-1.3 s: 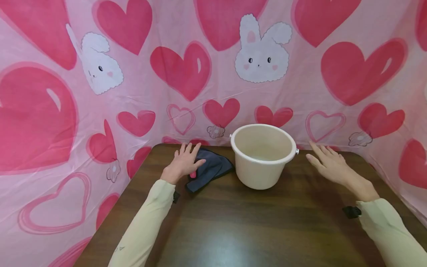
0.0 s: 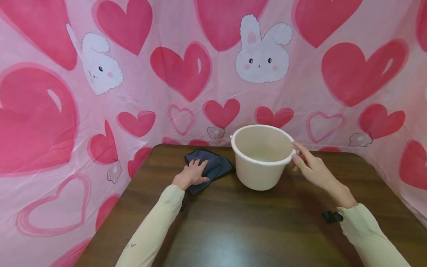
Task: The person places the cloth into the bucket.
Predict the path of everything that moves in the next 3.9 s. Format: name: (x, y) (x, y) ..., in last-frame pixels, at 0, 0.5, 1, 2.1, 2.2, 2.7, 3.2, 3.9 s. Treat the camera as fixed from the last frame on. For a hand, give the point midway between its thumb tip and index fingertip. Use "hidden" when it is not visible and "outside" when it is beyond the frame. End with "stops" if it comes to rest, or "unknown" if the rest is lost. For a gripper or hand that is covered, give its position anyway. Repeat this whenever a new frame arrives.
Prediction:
dark blue-gray cloth: (208, 168) (208, 169) (207, 170) (213, 153) (214, 151) (206, 136) (208, 123) (229, 109)
left hand: (208, 172) (208, 174) (206, 176) (203, 146) (203, 144) (197, 130) (197, 117) (216, 104)

